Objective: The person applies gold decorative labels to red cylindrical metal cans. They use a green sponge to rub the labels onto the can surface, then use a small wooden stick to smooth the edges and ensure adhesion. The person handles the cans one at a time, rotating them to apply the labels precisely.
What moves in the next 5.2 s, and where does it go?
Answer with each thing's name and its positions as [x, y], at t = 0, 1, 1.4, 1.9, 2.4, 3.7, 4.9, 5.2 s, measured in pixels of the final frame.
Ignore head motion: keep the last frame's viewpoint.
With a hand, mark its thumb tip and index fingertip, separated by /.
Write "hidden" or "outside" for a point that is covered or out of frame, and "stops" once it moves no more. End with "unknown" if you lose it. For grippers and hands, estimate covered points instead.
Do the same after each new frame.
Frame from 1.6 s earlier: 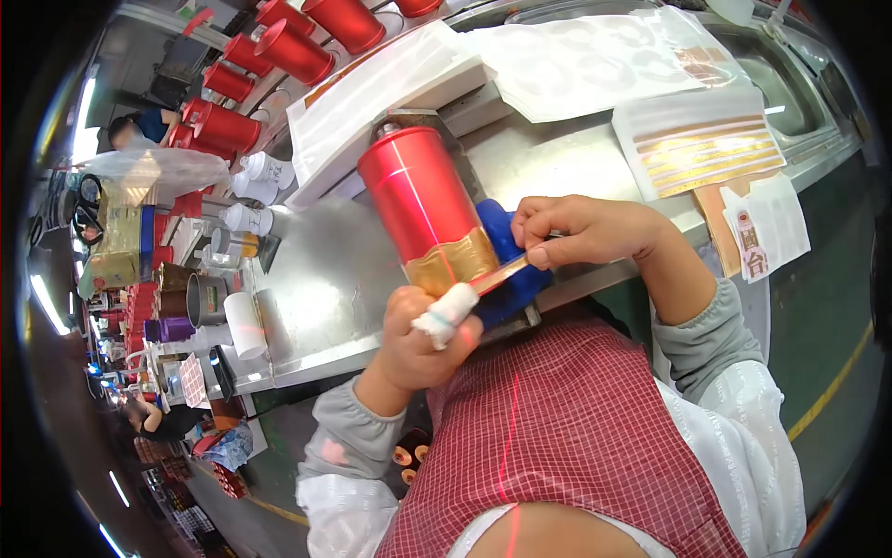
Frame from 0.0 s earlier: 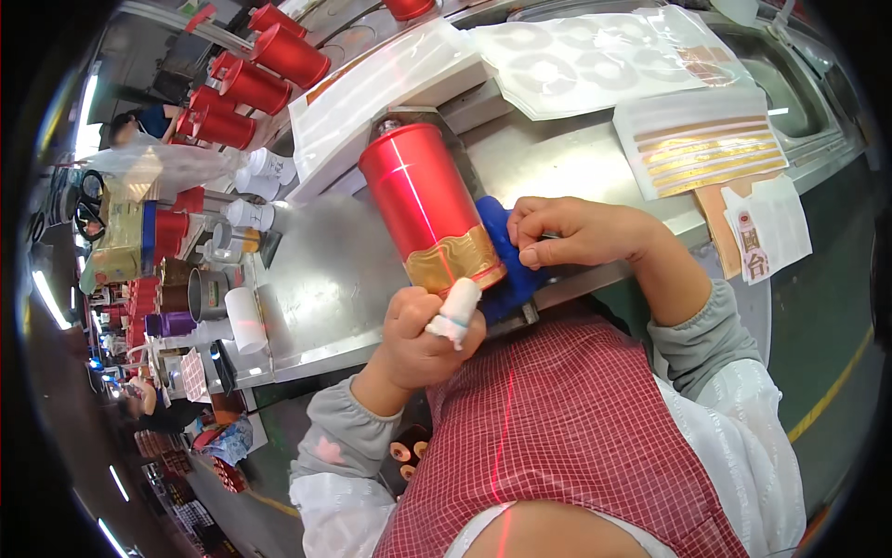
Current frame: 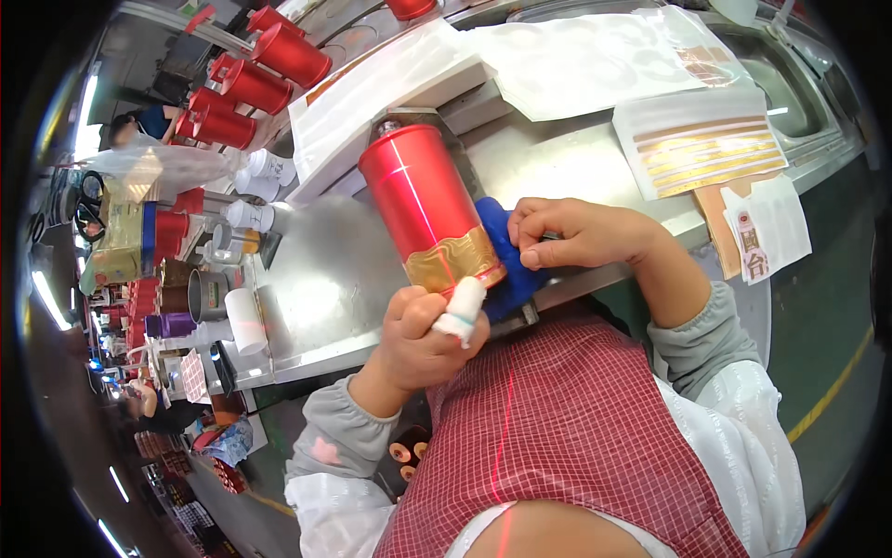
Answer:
dark green scraper pad: hidden [532, 279] [534, 276] [527, 282] [525, 284] [496, 276] [507, 274] [516, 266]
thin gold strip label: [485, 276] [474, 286] [472, 285] hidden hidden [460, 291] stops
left hand: [470, 319]/[475, 320] [463, 282]/[408, 241] [457, 284]/[406, 240] [458, 281]/[402, 234] [461, 279]/[402, 230] [476, 291]/[412, 244] [465, 300]/[406, 259] [435, 309]/[395, 254]
right hand: [528, 268]/[532, 264] [526, 267]/[509, 249] [518, 266]/[498, 246] [511, 267]/[493, 254] [509, 269]/[492, 256] [489, 259]/[490, 234] [496, 260]/[499, 235] [514, 255]/[511, 225]

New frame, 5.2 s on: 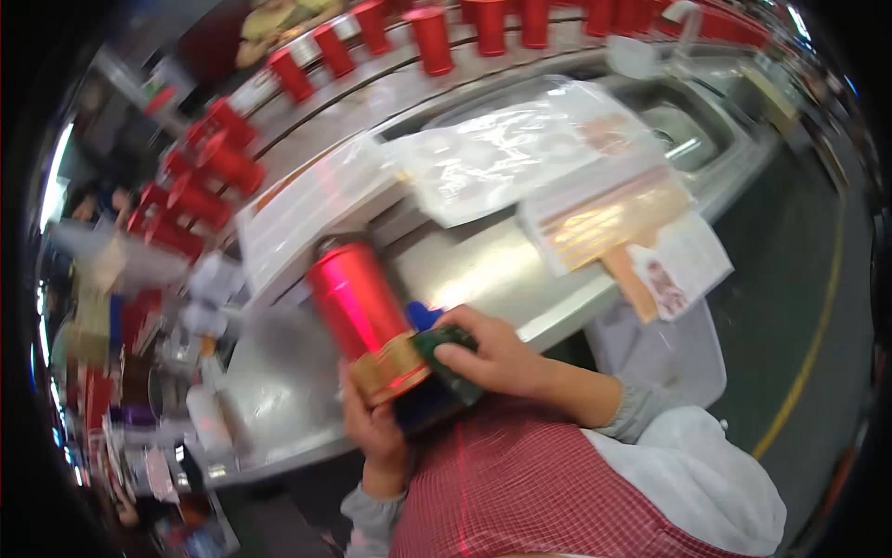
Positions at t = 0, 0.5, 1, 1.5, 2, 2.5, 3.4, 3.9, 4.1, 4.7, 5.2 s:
red metal can with gold band: [367, 321] [358, 346] [353, 357] [366, 330] [366, 330] [366, 330] [361, 332] [364, 332] [362, 332] [359, 334] [356, 336]
dark green scraper pad: [450, 359] hidden hidden hidden [363, 238] hidden hidden [384, 286] [382, 287] [378, 288] [373, 289]
thin gold strip label: [400, 385] [392, 413] [393, 420] [398, 393] [398, 393] [398, 393] [394, 393] [397, 396] [396, 398] [392, 399] [388, 398]
left hand: [385, 403]/[344, 358] [365, 420]/[328, 382] [358, 431]/[320, 396] [346, 388]/[317, 349] [353, 297]/[351, 295] [350, 356]/[319, 318] [337, 319]/[309, 291] [336, 312]/[314, 285] [337, 317]/[312, 287] stops
right hand: [447, 350]/[441, 324] [615, 134]/[633, 134] [631, 134]/[634, 136] [430, 181]/[431, 171] [376, 253]/[357, 235] [462, 132]/[467, 128] [350, 312]/[356, 293] [355, 306]/[368, 283] [355, 312]/[369, 285] [352, 318]/[366, 286] [350, 316]/[361, 285]

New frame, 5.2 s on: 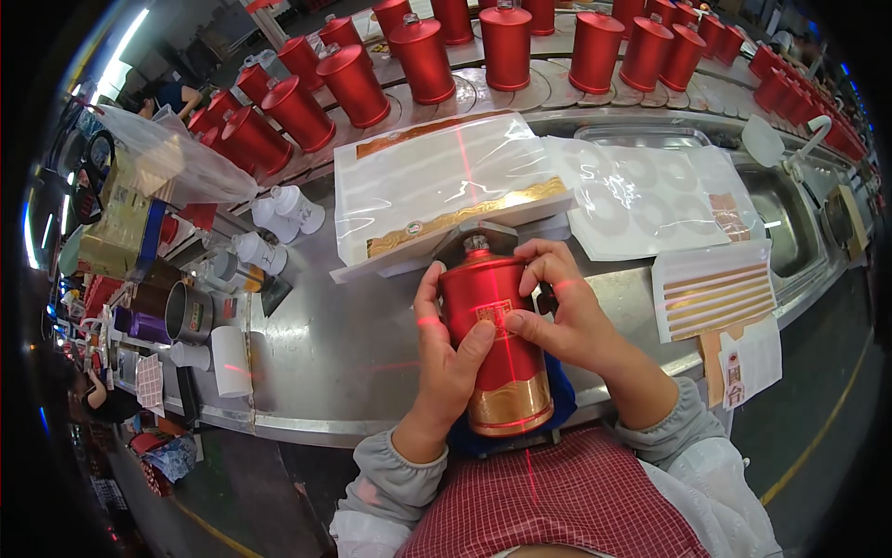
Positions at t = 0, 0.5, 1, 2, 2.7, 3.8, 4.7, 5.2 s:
red metal can with gold band: [495, 345] [483, 339] [493, 344] [505, 330] outside hidden hidden hidden
dark green scraper pad: [545, 301] [534, 315] [521, 331] hidden hidden hidden [402, 325] [361, 375]
thin gold strip label: [511, 424] [504, 423] [510, 424] [524, 409] [351, 554] hidden hidden hidden
small square gold label: [495, 319] [488, 317] [492, 321] [504, 303] outside hidden hidden hidden
left hand: [488, 322]/[438, 268] [410, 312]/[438, 265] [404, 328]/[432, 272] [436, 248]/[478, 247] outside [342, 544]/[340, 546] [261, 457]/[265, 449] [209, 369]/[219, 348]
right hand: [507, 324]/[528, 289] [494, 349]/[502, 331] [519, 304]/[527, 287] [541, 399]/[545, 335] [359, 514]/[311, 526] [315, 408]/[275, 384] [389, 319]/[386, 299] [312, 380]/[306, 338]

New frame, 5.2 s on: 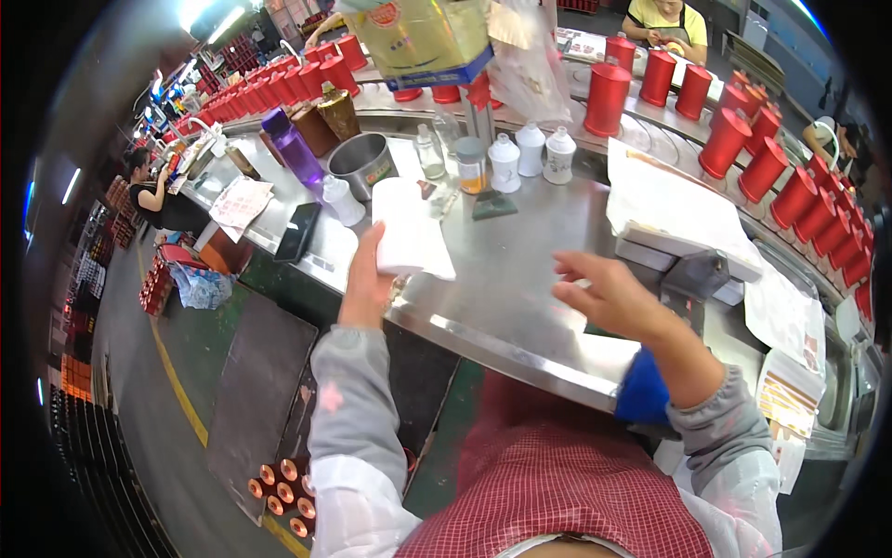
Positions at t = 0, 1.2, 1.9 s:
white tissue roll: [400, 226] [396, 263] [365, 236]
piece of white tissue: hidden [454, 240] [498, 234]
left hand: [384, 225]/[397, 216] [386, 271]/[389, 246] [412, 239]/[410, 218]
right hand: [553, 298]/[555, 261] [475, 179]/[463, 191] [526, 210]/[532, 191]

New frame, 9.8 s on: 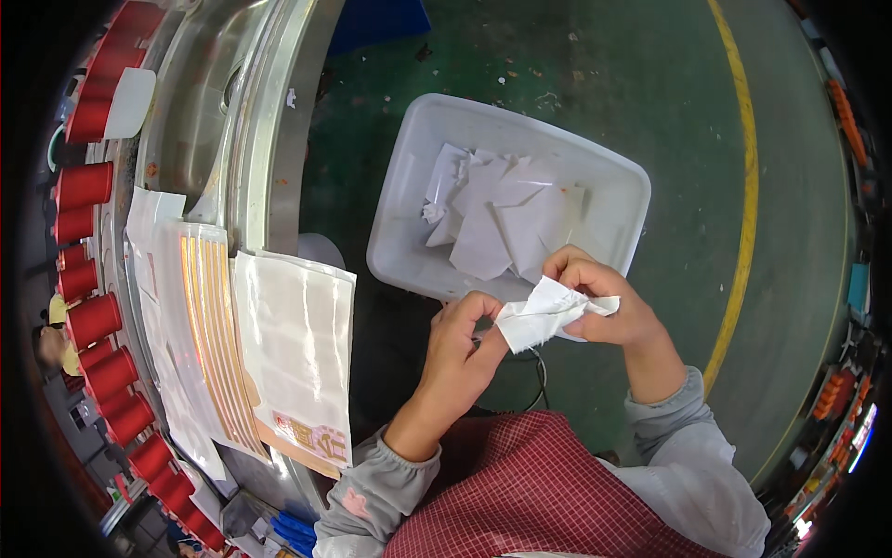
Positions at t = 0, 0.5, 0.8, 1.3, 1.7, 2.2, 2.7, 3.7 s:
piece of white tissue: [546, 312] hidden hidden hidden hidden [633, 554] outside [486, 441]
left hand: [501, 327]/[497, 320] outside/[513, 539] outside outside outside outside outside/[413, 549] [467, 466]/[466, 429]
right hand: [567, 321]/[569, 303] [708, 518]/[675, 510] outside outside/[613, 556] outside outside outside [493, 447]/[500, 429]

